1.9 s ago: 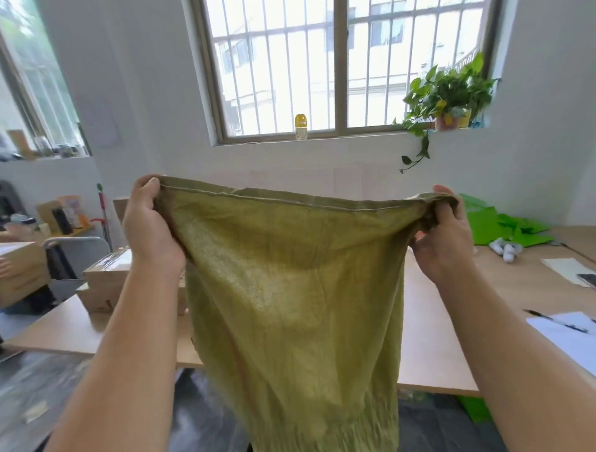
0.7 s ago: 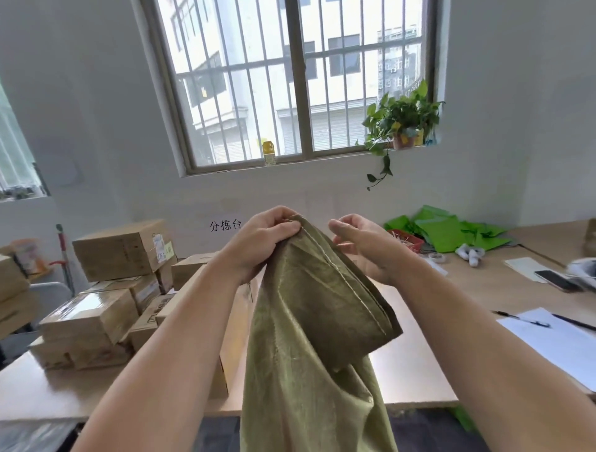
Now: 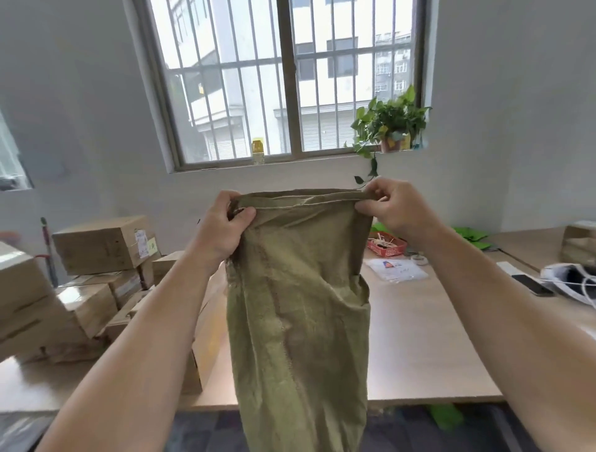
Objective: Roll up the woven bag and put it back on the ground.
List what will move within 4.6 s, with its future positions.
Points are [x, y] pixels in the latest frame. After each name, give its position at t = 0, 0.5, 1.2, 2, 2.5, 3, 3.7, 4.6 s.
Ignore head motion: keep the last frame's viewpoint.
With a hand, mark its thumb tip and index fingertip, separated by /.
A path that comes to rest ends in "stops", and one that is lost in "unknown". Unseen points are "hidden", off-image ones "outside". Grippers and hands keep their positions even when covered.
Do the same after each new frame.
olive green woven bag: [300, 317] [346, 309] [343, 310] [341, 344] [343, 327] [346, 321] [361, 319] [362, 312]
left hand: [256, 205]/[250, 201] [276, 208]/[272, 220] [296, 246]/[304, 244] [269, 221]/[290, 255] [281, 256]/[284, 232] [284, 236]/[293, 227] [289, 239]/[299, 231] [286, 244]/[285, 225]
right hand: [357, 203]/[360, 200] [383, 172]/[383, 159] [369, 227]/[367, 226] [413, 210]/[404, 245] [393, 240]/[387, 230] [396, 233]/[393, 230] [438, 203]/[400, 217] [410, 232]/[414, 200]

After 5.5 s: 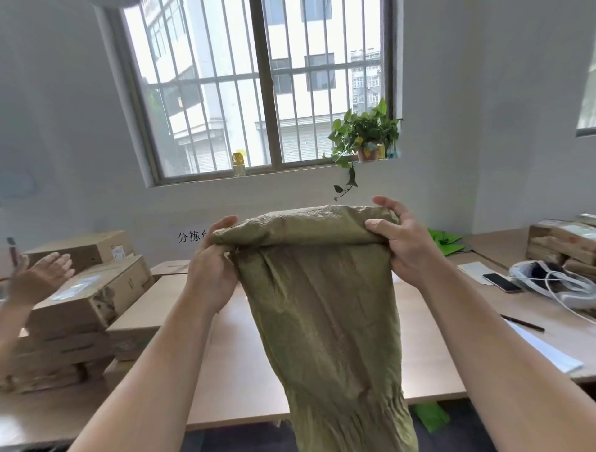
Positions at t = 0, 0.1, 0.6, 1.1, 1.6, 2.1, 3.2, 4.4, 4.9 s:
olive green woven bag: [324, 312] [326, 313] [324, 307] [308, 316] [311, 316] [324, 309] [337, 302] [331, 301] [347, 301]
left hand: [237, 242]/[240, 221] [234, 234]/[245, 228] [253, 248]/[259, 229] [234, 234]/[241, 215] [229, 246]/[237, 219] [259, 251]/[258, 236] [224, 231]/[264, 247] [232, 223]/[244, 220] [270, 272]/[273, 253]
right hand: [364, 223]/[368, 200] [367, 220]/[374, 191] [384, 210]/[382, 197] [378, 223]/[358, 225] [361, 236]/[360, 225] [377, 221]/[382, 208] [371, 228]/[378, 196] [377, 232]/[382, 202] [388, 218]/[374, 221]

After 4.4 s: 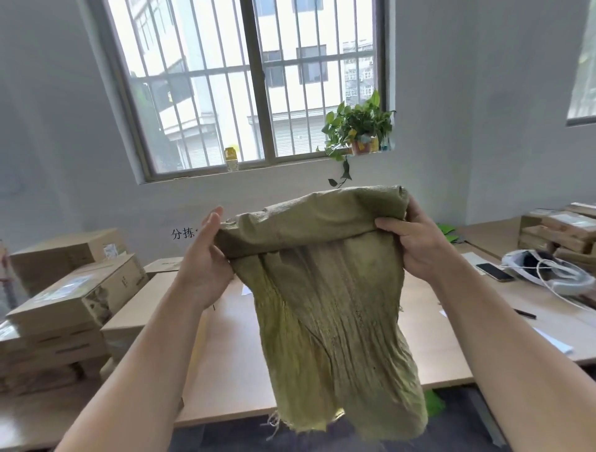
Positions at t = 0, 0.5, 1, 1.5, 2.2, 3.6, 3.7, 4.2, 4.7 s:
olive green woven bag: [328, 294] [343, 293] [330, 283] [331, 277] [318, 289] [303, 274] [304, 274] [334, 299] [322, 283]
left hand: [225, 217]/[237, 214] [265, 267]/[268, 247] [249, 263]/[249, 233] [241, 223]/[261, 229] [247, 241]/[254, 216] [247, 241]/[239, 211] [247, 240]/[239, 211] [236, 227]/[258, 230] [252, 241]/[241, 211]
right hand: [373, 224]/[376, 194] [383, 209]/[369, 213] [410, 193]/[366, 218] [386, 217]/[387, 196] [421, 199]/[370, 220] [416, 208]/[370, 229] [411, 214]/[366, 234] [380, 231]/[382, 210] [398, 218]/[371, 230]

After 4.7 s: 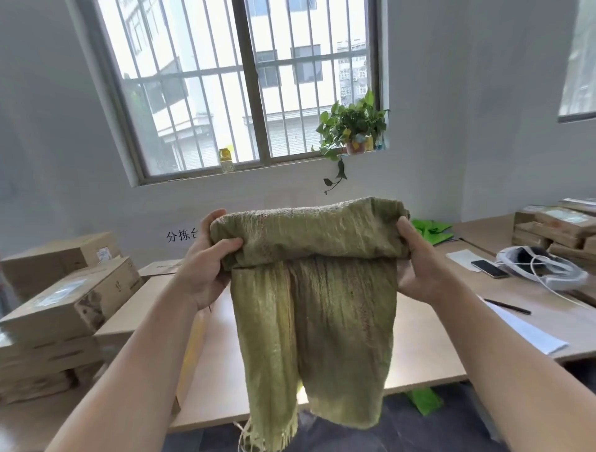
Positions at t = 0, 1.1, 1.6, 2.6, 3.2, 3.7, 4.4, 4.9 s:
olive green woven bag: [315, 284] [334, 277] [314, 286] [317, 263] [318, 257] [330, 262] [318, 275] [311, 352]
left hand: [244, 243]/[232, 213] [247, 260]/[257, 250] [230, 262]/[235, 236] [248, 247]/[250, 237] [247, 258]/[249, 239] [243, 281]/[260, 262] [252, 284]/[237, 252] [240, 344]/[218, 323]
right hand: [390, 218]/[363, 230] [387, 217]/[384, 209] [380, 221]/[354, 248] [382, 248]/[361, 257] [384, 238]/[375, 238] [398, 219]/[366, 237] [387, 266]/[390, 226] [392, 338]/[403, 302]

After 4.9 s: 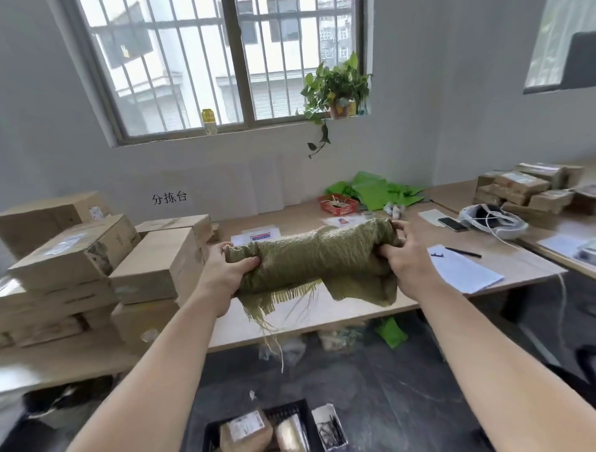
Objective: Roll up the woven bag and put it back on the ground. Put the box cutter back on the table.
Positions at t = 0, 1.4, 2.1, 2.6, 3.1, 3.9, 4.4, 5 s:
olive green woven bag: [315, 264] outside outside outside outside outside stops
left hand: [260, 259]/[239, 247] outside outside outside outside outside outside outside
right hand: [376, 250]/[385, 225] outside outside outside outside outside outside outside

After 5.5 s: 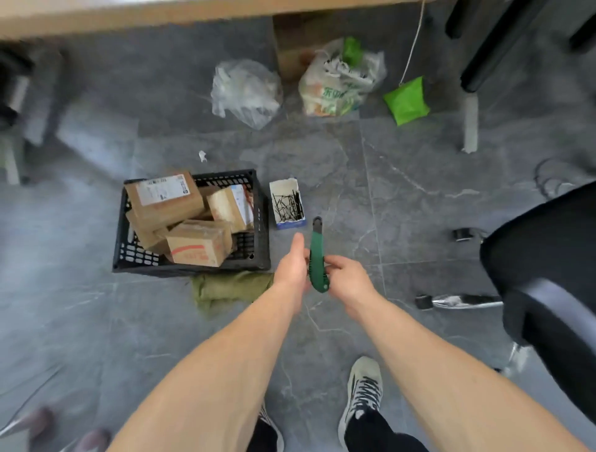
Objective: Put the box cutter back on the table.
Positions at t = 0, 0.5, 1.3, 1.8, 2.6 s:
green box cutter: [318, 256] [395, 82] outside outside outside
left hand: [301, 236]/[322, 256] outside/[404, 66] unknown
right hand: [325, 276]/[311, 265] [424, 139]/[368, 114] unknown

